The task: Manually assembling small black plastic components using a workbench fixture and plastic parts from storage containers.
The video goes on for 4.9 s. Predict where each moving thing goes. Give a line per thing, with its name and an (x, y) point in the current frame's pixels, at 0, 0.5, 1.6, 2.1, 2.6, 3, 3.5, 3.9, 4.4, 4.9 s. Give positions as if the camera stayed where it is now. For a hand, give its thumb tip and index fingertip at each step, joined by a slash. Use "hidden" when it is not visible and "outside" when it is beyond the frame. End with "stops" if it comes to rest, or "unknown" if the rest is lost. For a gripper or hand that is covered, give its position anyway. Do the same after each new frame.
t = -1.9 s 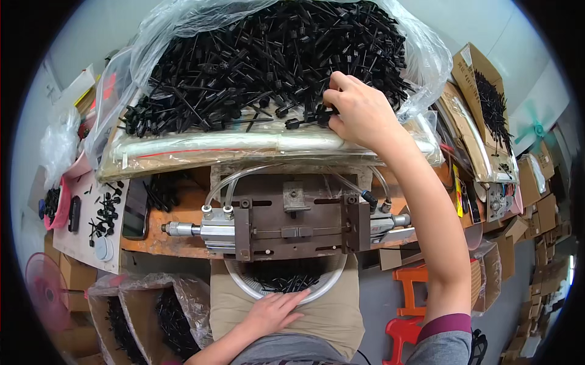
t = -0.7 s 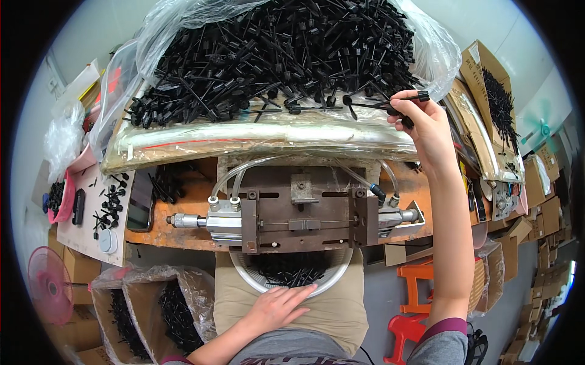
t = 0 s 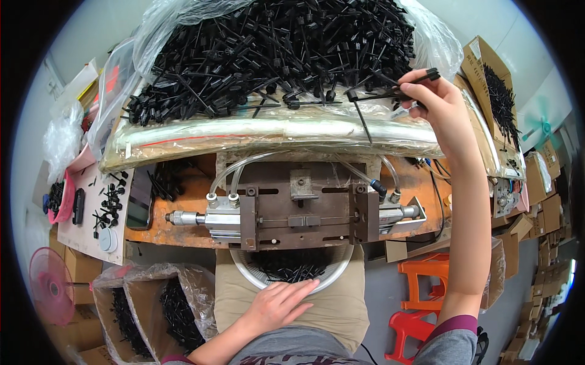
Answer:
black plastic stem with cap: (422, 78) (418, 84) (304, 228) (300, 243) (307, 216) (307, 213) (307, 212) (307, 212) hidden hidden
black plastic stem with cap: hidden hidden (294, 249) (296, 259) (278, 249) (274, 248) (272, 249) (273, 253) (290, 256) (306, 273)
black plastic stem with cap: hidden hidden hidden (294, 292) (265, 270) (260, 270) (259, 270) (260, 275) (261, 286) (270, 302)
left hand: (310, 306)/(314, 281) (313, 305)/(317, 281) (294, 259)/(308, 242) (298, 272)/(306, 256) (273, 275)/(276, 253) (268, 277)/(273, 254) (268, 275)/(272, 252) (267, 280)/(275, 258) (276, 286)/(284, 268) (295, 308)/(295, 283)
right hand: (407, 85)/(402, 82) (401, 93)/(398, 87) (320, 289)/(304, 263) (311, 293)/(305, 273) (306, 265)/(303, 248) (308, 260)/(305, 244) (310, 262)/(307, 245) (309, 258)/(306, 245) (309, 273)/(308, 251) (325, 246)/(313, 246)

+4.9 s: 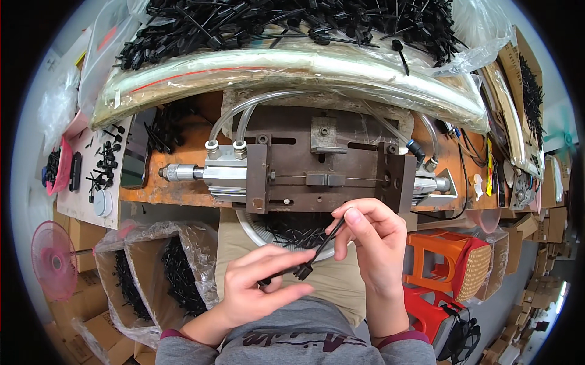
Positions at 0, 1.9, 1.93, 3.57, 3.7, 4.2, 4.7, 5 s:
black plastic stem with cap: (324, 245) (331, 255) (331, 255) (328, 248) (329, 239) (327, 174) (327, 169) (327, 169)
black plastic stem with cap: (277, 276) (298, 316) (298, 316) (298, 309) (301, 302) (333, 248) (338, 240) (337, 238)
left hand: (306, 284)/(309, 256) (307, 291)/(319, 282) (307, 292)/(318, 283) (308, 290)/(313, 276) (310, 282)/(315, 267) (318, 230)/(322, 215) stops
right hand: (350, 214)/(335, 212) (347, 234)/(332, 234) (347, 234)/(332, 234) (337, 236)/(325, 231) (333, 238)/(322, 235) (345, 248)/(343, 241) (348, 250)/(345, 245) (349, 255)/(347, 250)

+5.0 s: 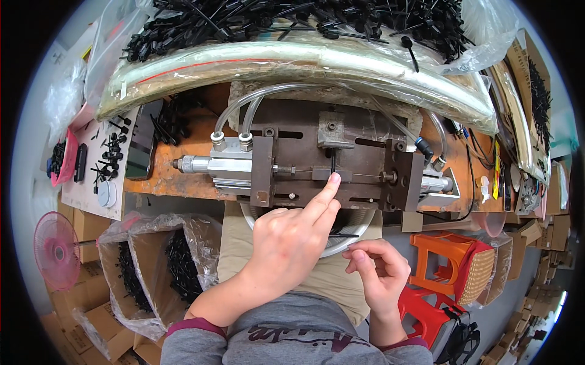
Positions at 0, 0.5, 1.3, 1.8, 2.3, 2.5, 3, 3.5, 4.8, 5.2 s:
black plastic stem with cap: (342, 235) (337, 253) (344, 259) (334, 170) (333, 164) (328, 164) hidden hidden hidden hidden
black plastic stem with cap: (409, 50) (409, 50) (409, 50) (409, 50) (409, 50) (409, 50) (409, 50) (409, 50) (409, 50) (378, 46)
left hand: (323, 223)/(328, 208) (324, 257)/(338, 237) (319, 304)/(332, 285) (326, 230)/(330, 212) (328, 223)/(331, 207) (324, 224)/(327, 209) (320, 248)/(318, 233) (299, 268)/(313, 231) (298, 276)/(311, 240) (299, 272)/(312, 236)
right hand: (353, 253)/(352, 247) (347, 256)/(345, 242) (369, 235)/(351, 231) (363, 241)/(357, 236) (360, 244)/(354, 244) (359, 248)/(355, 245) (315, 252)/(317, 251) (303, 247)/(304, 246) (432, 43)/(427, 35) (392, 47)/(387, 42)

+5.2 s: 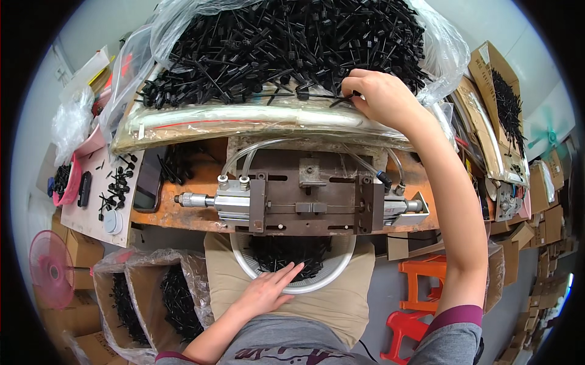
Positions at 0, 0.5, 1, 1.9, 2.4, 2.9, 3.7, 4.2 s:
black plastic stem with cap: (346, 98) (351, 155) (305, 204) (313, 200) (314, 201) (313, 202) hidden hidden
black plastic stem with cap: hidden hidden hidden (338, 80) (344, 80) (369, 129) (353, 185) (357, 201)
left hand: (291, 298)/(300, 264) (302, 279)/(302, 248) (305, 254)/(311, 232) (311, 249)/(313, 235) (309, 248)/(311, 236) (317, 250)/(317, 233) (313, 256)/(313, 239) (311, 248)/(313, 235)
right hand: (357, 97)/(353, 94) (342, 165)/(343, 168) (332, 176)/(329, 174) (345, 86)/(331, 71) (348, 85)/(341, 74) (376, 143)/(369, 126) (356, 215)/(360, 202) (357, 236)/(362, 208)

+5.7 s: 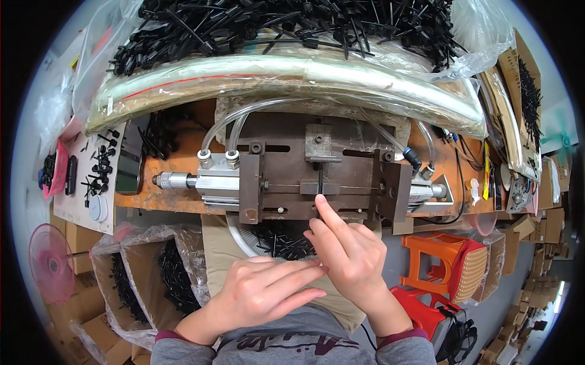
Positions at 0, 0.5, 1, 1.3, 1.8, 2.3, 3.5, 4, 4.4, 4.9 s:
black plastic stem with cap: (321, 181) (321, 178) (318, 209) hidden hidden hidden hidden hidden hidden hidden
black plastic stem with cap: hidden hidden hidden hidden (377, 34) (409, 70) (332, 259) (333, 262) (335, 242) (322, 177)
black plastic stem with cap: hidden hidden hidden hidden hidden (437, 133) (378, 227) (381, 232) (393, 236) (415, 251)
left hand: (317, 292)/(320, 268) (315, 293)/(318, 278) (297, 288)/(299, 276) (301, 290)/(304, 278) (306, 291)/(310, 281) (301, 278)/(304, 251) (312, 300)/(319, 285) (314, 302)/(320, 285) (314, 280)/(317, 266) (314, 235)/(318, 220)
right hand: (316, 236)/(321, 225) (322, 235)/(322, 221) (330, 241)/(343, 219) (380, 44)/(390, 41) (369, 39)/(377, 31) (424, 109)/(417, 88) (351, 226)/(335, 227) (351, 233)/(340, 235) (364, 229)/(357, 219) (445, 270)/(393, 219)

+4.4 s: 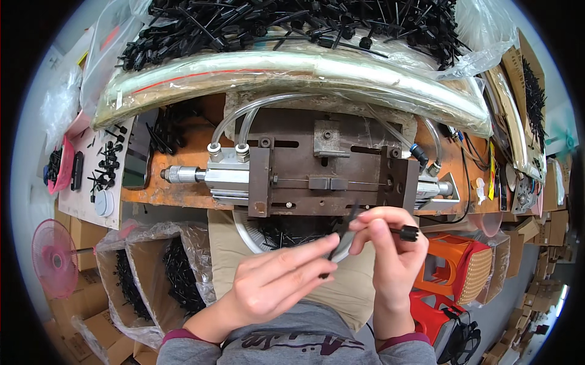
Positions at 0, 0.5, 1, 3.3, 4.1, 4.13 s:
black plastic stem with cap: (342, 237) (330, 173) (330, 172) hidden hidden hidden
black plastic stem with cap: (400, 232) (422, 245) (360, 232) hidden hidden hidden
left hand: (321, 276)/(325, 261) (321, 232)/(326, 216) (323, 230)/(327, 216) (312, 286)/(312, 276) stops
right hand: (371, 224)/(364, 215) (452, 264)/(400, 214) (342, 273)/(355, 255) (375, 90)/(382, 72) (364, 40)/(356, 27) (367, 36)/(360, 23)

